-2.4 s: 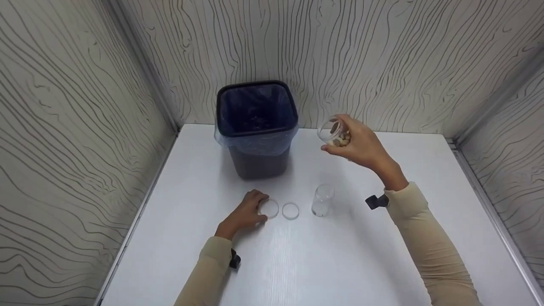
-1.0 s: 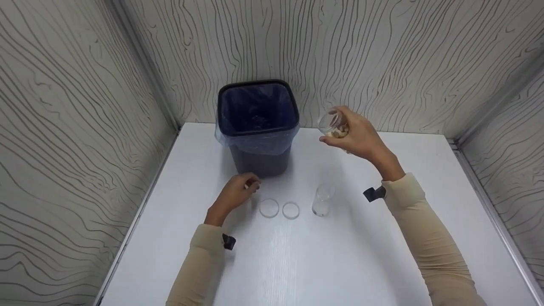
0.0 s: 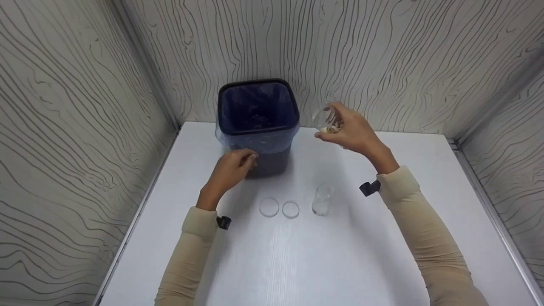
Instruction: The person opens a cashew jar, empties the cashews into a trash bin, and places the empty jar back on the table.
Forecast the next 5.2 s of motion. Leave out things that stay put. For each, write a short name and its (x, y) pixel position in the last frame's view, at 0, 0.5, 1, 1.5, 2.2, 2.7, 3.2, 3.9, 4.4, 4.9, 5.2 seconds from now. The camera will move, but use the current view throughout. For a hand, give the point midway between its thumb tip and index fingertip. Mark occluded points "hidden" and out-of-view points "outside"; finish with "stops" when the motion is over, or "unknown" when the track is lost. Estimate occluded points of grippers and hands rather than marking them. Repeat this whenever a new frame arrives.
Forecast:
wide clear cashew jar: (327, 121) (324, 118) (319, 116) (316, 114) (310, 112) (307, 111) (306, 109) (306, 105) stops
left hand: (263, 165) (263, 152) (253, 133) (249, 117) (243, 115) stops
right hand: (326, 129) (323, 128) (319, 126) (316, 122) (311, 122) (309, 122) (308, 122) (306, 118) (307, 114) stops

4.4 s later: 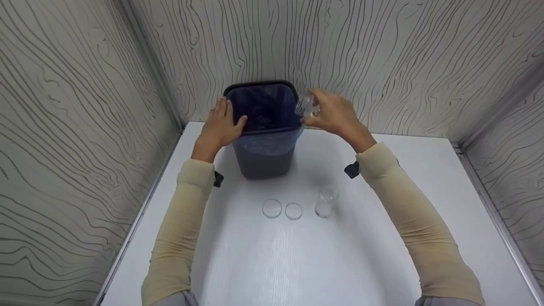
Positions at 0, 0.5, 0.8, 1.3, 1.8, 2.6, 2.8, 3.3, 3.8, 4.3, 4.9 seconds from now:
right hand: (311, 116) (312, 114) (313, 113) (311, 111) (310, 110) (309, 110) (309, 109) (307, 107) (307, 110) (307, 109) (307, 104)

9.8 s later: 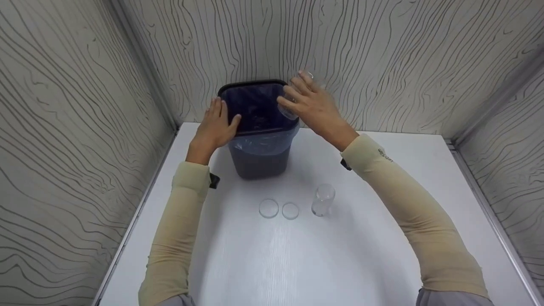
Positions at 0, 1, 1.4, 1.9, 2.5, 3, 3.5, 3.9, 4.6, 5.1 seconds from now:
wide clear cashew jar: (296, 96) (296, 97) (297, 99) (296, 102) (299, 102) (305, 102) (310, 106) (316, 108) (331, 109) (337, 110)
right hand: (297, 109) (298, 106) (297, 105) (299, 103) (307, 108) (311, 109) (316, 113) (321, 115) (335, 116) (340, 117)

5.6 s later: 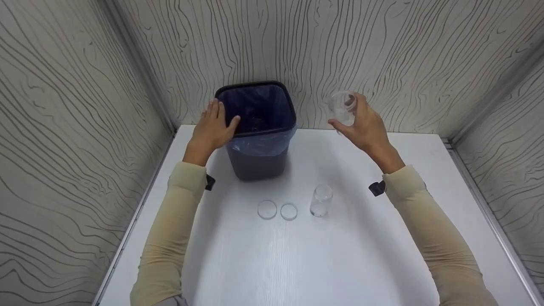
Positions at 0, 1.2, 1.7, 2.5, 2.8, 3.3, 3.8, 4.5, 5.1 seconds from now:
wide clear cashew jar: (343, 110) (361, 118) (366, 122) (370, 134) (372, 137) (372, 142) (371, 148) (371, 155) (370, 161)
right hand: (346, 116) (364, 123) (368, 127) (372, 137) (374, 139) (374, 145) (374, 151) (374, 158) (373, 165)

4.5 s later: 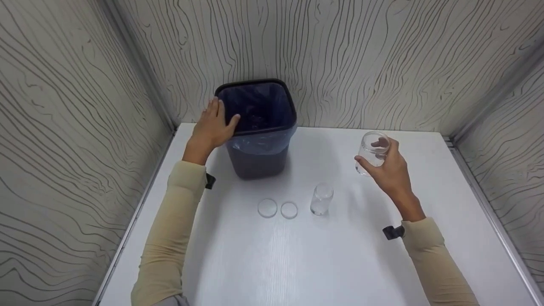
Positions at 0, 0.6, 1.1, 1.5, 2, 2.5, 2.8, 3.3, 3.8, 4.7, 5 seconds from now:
wide clear cashew jar: (371, 153) (370, 159) (370, 164) (369, 168) (368, 174) (365, 180) (364, 183) (362, 188) (358, 194) (355, 198) (355, 198)
right hand: (374, 156) (374, 164) (373, 168) (374, 172) (372, 177) (369, 183) (366, 187) (365, 192) (360, 196) (358, 202) (358, 202)

